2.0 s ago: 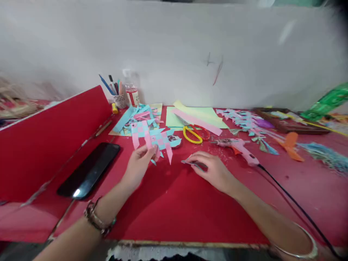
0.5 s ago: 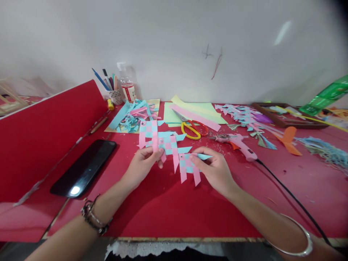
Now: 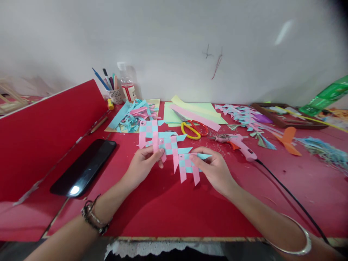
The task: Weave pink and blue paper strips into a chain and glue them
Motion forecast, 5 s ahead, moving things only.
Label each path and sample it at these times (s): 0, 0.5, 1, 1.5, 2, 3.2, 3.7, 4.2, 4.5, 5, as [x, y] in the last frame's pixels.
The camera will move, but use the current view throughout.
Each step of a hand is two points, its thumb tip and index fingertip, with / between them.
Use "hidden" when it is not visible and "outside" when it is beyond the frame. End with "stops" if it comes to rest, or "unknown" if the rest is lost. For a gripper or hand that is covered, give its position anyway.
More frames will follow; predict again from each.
left hand: [164, 149]/[163, 163] [163, 150]/[161, 165] [163, 149]/[161, 164] [162, 150]/[159, 164] [160, 147]/[158, 160] [164, 152]/[161, 166] [166, 153]/[162, 167] stops
right hand: [190, 156]/[190, 159] [189, 158]/[188, 159] [189, 159]/[188, 160] [189, 159]/[187, 158] [190, 157]/[188, 150] [187, 159]/[186, 158] [186, 159]/[186, 160] stops

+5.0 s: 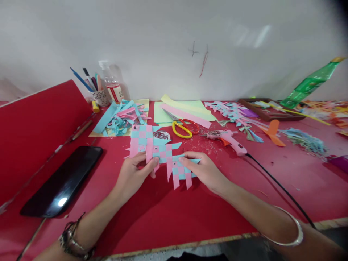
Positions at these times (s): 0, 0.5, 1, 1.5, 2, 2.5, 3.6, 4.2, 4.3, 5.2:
pink and blue woven paper chain: [152, 144] [154, 147] [158, 158] [159, 156] [159, 157] [160, 156] [158, 157] [158, 157] [160, 159] [174, 145]
pink and blue woven paper fish: [181, 168] [180, 172] [186, 177] [186, 177] [186, 177] [186, 178] [178, 184] [178, 184] [179, 188] [178, 185]
left hand: [157, 159]/[153, 175] [160, 159]/[153, 174] [161, 174]/[151, 185] [169, 190]/[176, 174] [172, 202]/[177, 179] [173, 196]/[177, 178] [160, 169]/[156, 150] [159, 169]/[157, 152] [159, 167]/[159, 153] [164, 163]/[165, 160]
right hand: [179, 158]/[178, 164] [183, 154]/[179, 160] [187, 169]/[180, 166] [186, 172]/[178, 168] [187, 170]/[178, 169] [187, 170]/[178, 171] [182, 173]/[175, 165] [186, 164]/[181, 167] [186, 164]/[182, 166] [181, 159]/[183, 163]

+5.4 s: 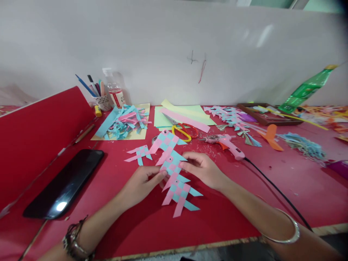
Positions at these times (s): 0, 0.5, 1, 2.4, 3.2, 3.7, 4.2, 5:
pink and blue woven paper chain: [170, 153] [159, 145] [159, 141] [172, 135] [174, 141] [176, 148] stops
pink and blue woven paper fish: [179, 191] [175, 175] [174, 172] [170, 172] [168, 175] [166, 179] [167, 181] [167, 184]
left hand: [167, 171]/[166, 185] [161, 164]/[160, 178] [169, 175]/[166, 187] [167, 168]/[161, 178] [167, 168]/[162, 176] [168, 170]/[166, 173] stops
right hand: [179, 164]/[181, 168] [178, 170]/[179, 172] [177, 167]/[176, 167] [174, 166]/[175, 172] [174, 166]/[175, 165] [172, 171]/[173, 172] [172, 173]/[174, 176] [173, 174]/[168, 172]

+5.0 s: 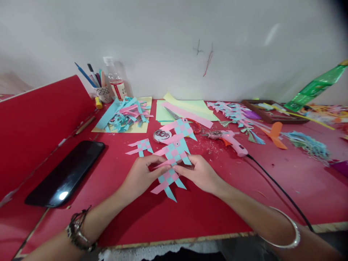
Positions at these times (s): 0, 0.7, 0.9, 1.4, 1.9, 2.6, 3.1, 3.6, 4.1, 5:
pink and blue woven paper chain: [179, 141] [185, 141] [184, 136] [168, 142] [166, 142] [165, 145] [164, 144] [164, 140] stops
pink and blue woven paper fish: [168, 178] [171, 178] [170, 172] [166, 164] [163, 159] [164, 160] [167, 159] [164, 154] stops
pink hot glue gun: [227, 136] [227, 136] [227, 136] [227, 136] [227, 137] [251, 132] [227, 163] [235, 175] [230, 182] [226, 180]
left hand: [171, 166]/[168, 169] [170, 165]/[169, 171] [174, 172]/[172, 172] [168, 163]/[170, 169] [164, 159]/[161, 166] [164, 161]/[164, 164] [168, 165]/[166, 167] [164, 160]/[162, 161] stops
right hand: [174, 168]/[169, 166] [174, 165]/[171, 168] [176, 164]/[173, 165] [186, 147]/[177, 153] [234, 146]/[242, 142] [246, 152]/[249, 147] [211, 184]/[227, 175] [214, 182]/[228, 191] [210, 184]/[220, 201] [209, 185]/[217, 203]

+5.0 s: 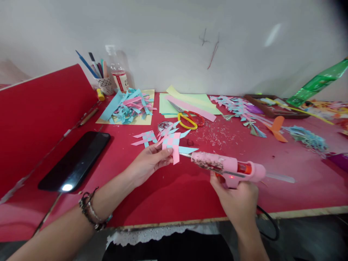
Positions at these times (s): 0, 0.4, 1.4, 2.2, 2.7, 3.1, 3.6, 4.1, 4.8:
pink and blue woven paper chain: [170, 130] [170, 131] [169, 129] [167, 128] [169, 129] [170, 130] [169, 130] [161, 125] [162, 131]
pink and blue woven paper fish: [172, 143] [172, 143] [170, 141] [169, 139] [171, 141] [172, 143] [171, 142] [167, 138] [172, 142]
pink hot glue gun: [231, 167] [231, 167] [229, 166] [228, 166] [229, 165] [230, 165] [230, 166] [233, 167] [235, 184]
left hand: [173, 150]/[172, 150] [174, 151]/[173, 150] [173, 149]/[172, 147] [171, 147]/[171, 145] [173, 149]/[172, 148] [174, 150]/[174, 149] [173, 149]/[173, 150] [168, 146]/[164, 151] [171, 151]/[170, 153]

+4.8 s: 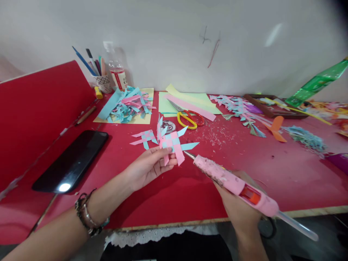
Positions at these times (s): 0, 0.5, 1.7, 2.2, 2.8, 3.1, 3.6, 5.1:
pink hot glue gun: [235, 185] [236, 184] [235, 182] [236, 182] [236, 181] [237, 181] [242, 181] [238, 181]
right hand: [220, 175]/[224, 188] [218, 175]/[221, 181] [217, 173]/[220, 180] [218, 173]/[220, 178] [217, 173]/[221, 182] [217, 172]/[221, 181] [220, 174]/[223, 182] [220, 174]/[223, 185]

